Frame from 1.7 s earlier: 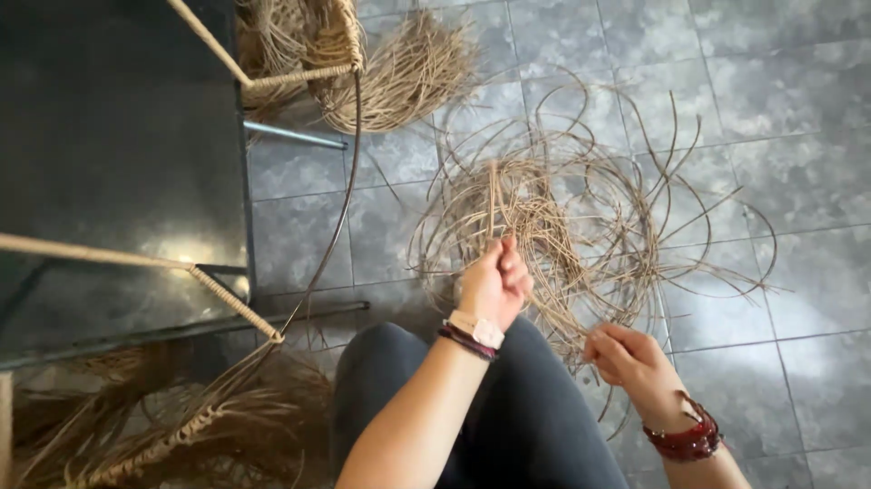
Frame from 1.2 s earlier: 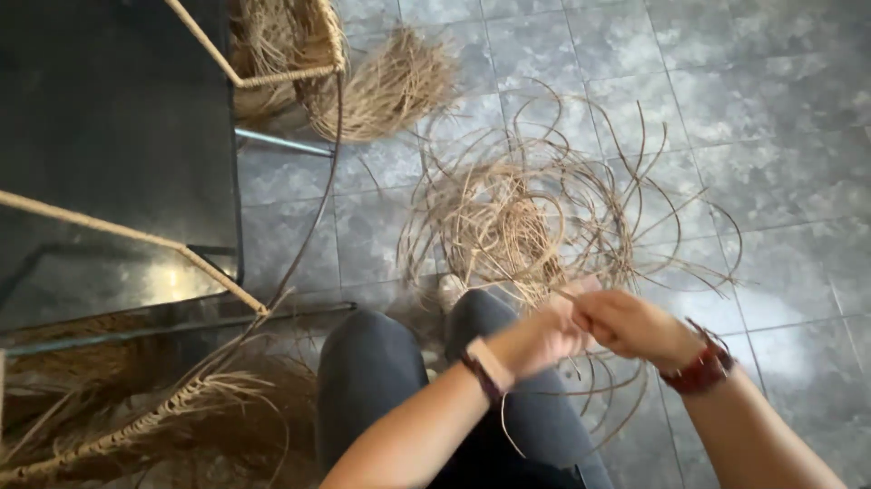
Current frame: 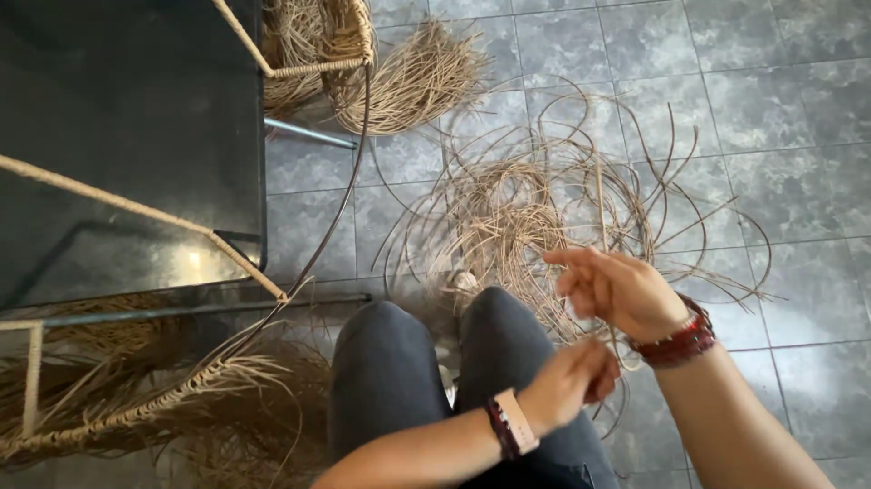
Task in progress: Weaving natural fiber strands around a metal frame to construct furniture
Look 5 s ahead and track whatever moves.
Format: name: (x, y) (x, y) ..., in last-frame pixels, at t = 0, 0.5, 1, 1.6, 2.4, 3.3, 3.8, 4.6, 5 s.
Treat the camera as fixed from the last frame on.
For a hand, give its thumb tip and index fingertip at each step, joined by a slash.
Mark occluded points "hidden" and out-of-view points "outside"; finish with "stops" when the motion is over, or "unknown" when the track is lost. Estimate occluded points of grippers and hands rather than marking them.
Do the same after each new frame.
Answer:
tan fiber strand: (606, 292) (506, 296) (481, 320) (472, 312) (430, 338) (354, 378) (353, 387) (328, 380) (304, 379)
left hand: (600, 341)/(612, 381) (436, 243)/(471, 241) (429, 245)/(461, 227) (432, 265)/(449, 279) (331, 370)/(320, 388) (302, 413)/(304, 423) (298, 421)/(302, 423) (238, 433)/(237, 431) (233, 444)/(237, 438)
right hand: (589, 251)/(546, 262) (583, 329)/(576, 367) (534, 343)/(518, 366) (506, 360)/(506, 366) (550, 328)/(576, 340) (407, 359)/(422, 355) (403, 365)/(416, 365) (430, 347)/(445, 346) (413, 310)/(409, 319)

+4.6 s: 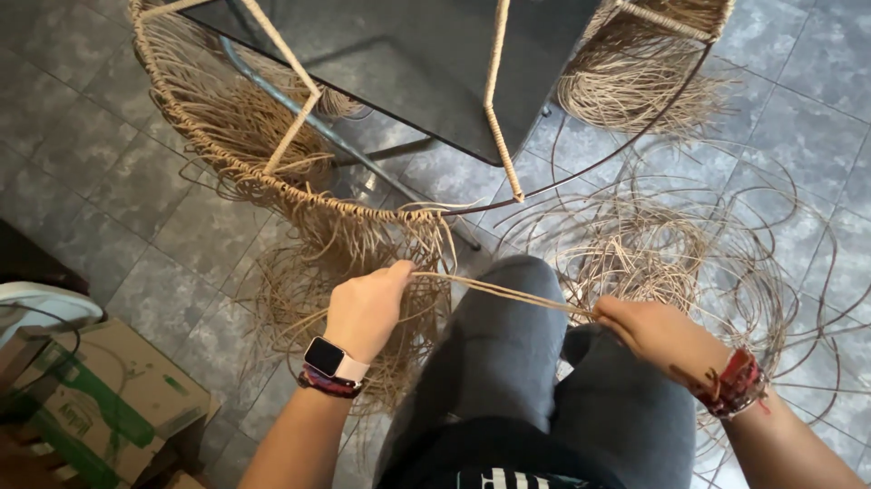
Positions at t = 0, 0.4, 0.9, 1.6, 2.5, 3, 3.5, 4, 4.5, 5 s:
tan fiber strand: (497, 289) (477, 275) (492, 273) (498, 240) (495, 256) (498, 271) (486, 277) (467, 276) (461, 265) (442, 313)
left hand: (406, 281)/(402, 279) (397, 287)/(396, 284) (481, 251)/(476, 226) (514, 288)/(509, 291) (499, 285)/(510, 306) (518, 328)/(530, 341) (507, 373)/(487, 393) (487, 316)/(482, 324) (472, 288)/(471, 312) (481, 292)/(475, 296)
right hand: (600, 322)/(611, 330) (604, 281)/(593, 287) (491, 187)/(486, 183) (516, 285)/(503, 268) (502, 256)/(504, 255) (502, 254)/(501, 257) (491, 255)/(486, 258) (479, 262)/(473, 264) (470, 263)/(465, 263) (469, 264)/(463, 267)

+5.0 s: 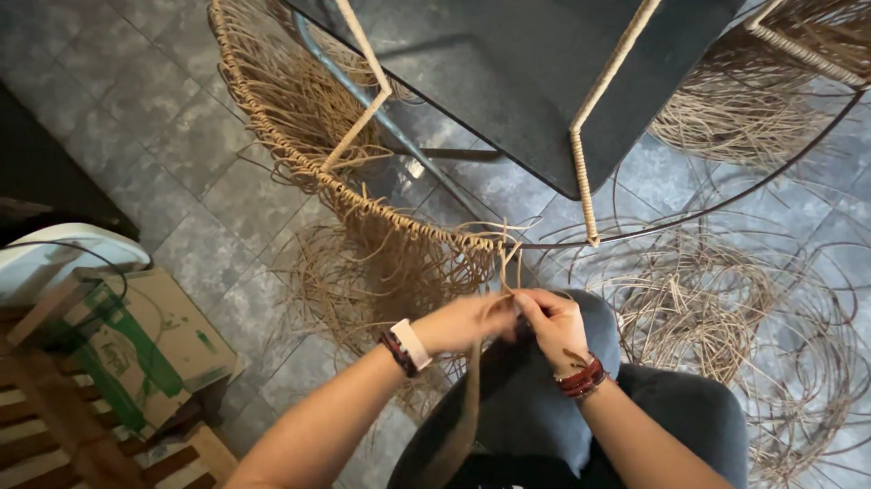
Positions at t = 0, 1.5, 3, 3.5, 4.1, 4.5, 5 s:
tan fiber strand: (479, 340) (512, 277) hidden hidden hidden hidden hidden
tan fiber strand: hidden hidden hidden hidden (698, 279) (829, 341) outside
left hand: (524, 326)/(515, 326) (499, 183)/(481, 201) (565, 343)/(542, 286) (650, 365)/(632, 301) (698, 348)/(687, 351) (831, 406)/(800, 443) outside
right hand: (516, 293)/(509, 295) (527, 324)/(515, 332) (664, 357)/(659, 333) (700, 332)/(694, 321) (715, 321)/(704, 309) (824, 459)/(823, 446) outside

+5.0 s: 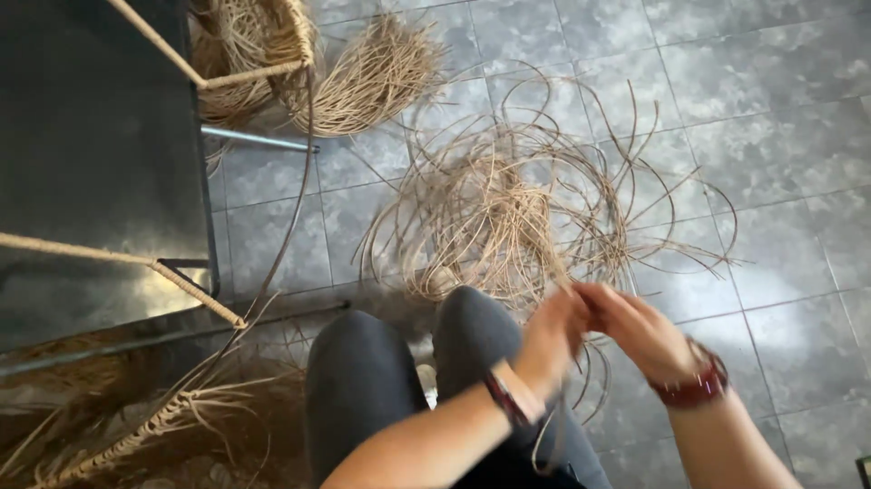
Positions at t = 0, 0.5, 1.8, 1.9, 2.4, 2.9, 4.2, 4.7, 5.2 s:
tan fiber strand: (561, 278) (632, 303) (609, 315) (625, 304) (588, 263) (541, 283) (444, 355) (380, 416) (342, 416)
left hand: (572, 310)/(590, 310) (540, 261)/(553, 267) (569, 272)/(575, 259) (552, 256)/(561, 258) (586, 330)/(599, 330) (491, 276)/(499, 284) (390, 401)/(380, 404) (351, 461)/(347, 457) (293, 470)/(297, 475)
right hand: (597, 290)/(563, 292) (657, 344)/(646, 368) (649, 337)/(631, 370) (662, 358)/(641, 385) (599, 297)/(577, 315) (575, 348)/(557, 377) (533, 340)/(526, 355) (412, 401)/(421, 396) (402, 385)/(420, 375)

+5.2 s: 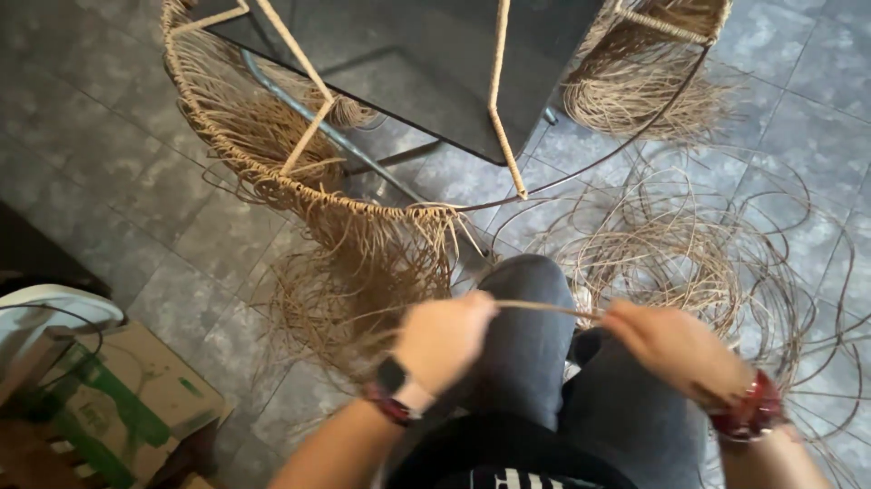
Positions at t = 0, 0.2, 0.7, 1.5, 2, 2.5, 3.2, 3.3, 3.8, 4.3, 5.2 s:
tan fiber strand: (538, 307) (522, 308) (445, 335) (513, 279) (511, 224) (503, 240) (517, 216) (520, 231) (514, 233) (512, 251) (468, 255)
left hand: (485, 312)/(477, 319) (496, 329)/(494, 276) (539, 345)/(536, 286) (469, 277)/(461, 281) (492, 248)/(497, 234) (520, 253)/(521, 260) (515, 209)/(505, 201) (517, 225)/(511, 218) (524, 256)/(514, 245) (518, 278)/(530, 275) (508, 327)/(505, 346)
right hand: (600, 323)/(612, 330) (584, 320)/(593, 326) (552, 311)/(558, 322) (582, 301)/(593, 307) (527, 194)/(517, 184) (513, 241)/(513, 210) (531, 234)/(530, 230) (532, 247)/(525, 242) (527, 241)/(519, 243) (515, 246)/(508, 238) (500, 245)/(491, 247)

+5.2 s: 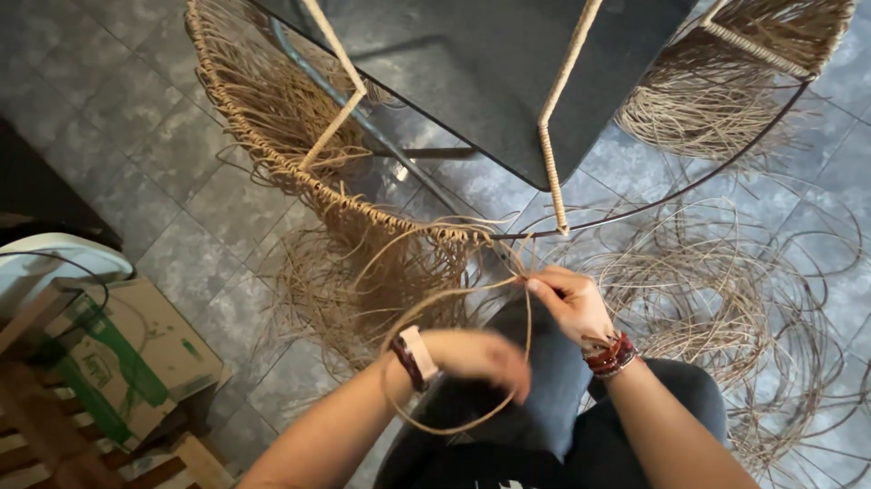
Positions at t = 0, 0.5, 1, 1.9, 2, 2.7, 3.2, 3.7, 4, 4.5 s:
tan fiber strand: (490, 288) (470, 277) (503, 280) (499, 271) (494, 265) (499, 264) (503, 268) (494, 255) (486, 254) hidden
left hand: (524, 373)/(517, 392) (507, 357)/(498, 374) (519, 331)/(510, 319) (512, 310)/(510, 294) (494, 275)/(495, 277) (478, 190)/(464, 213) (472, 208)/(480, 207) (511, 301)/(522, 299) (482, 306)/(502, 267) (637, 347)/(657, 341)
right hand: (527, 282)/(516, 283) (520, 281)/(509, 281) (510, 282)/(503, 287) (506, 289)/(495, 283) (501, 288)/(490, 285) (512, 296)/(498, 303) (519, 310)/(509, 321) (518, 270)/(517, 247) (495, 251)/(491, 239) (623, 339)/(625, 311)

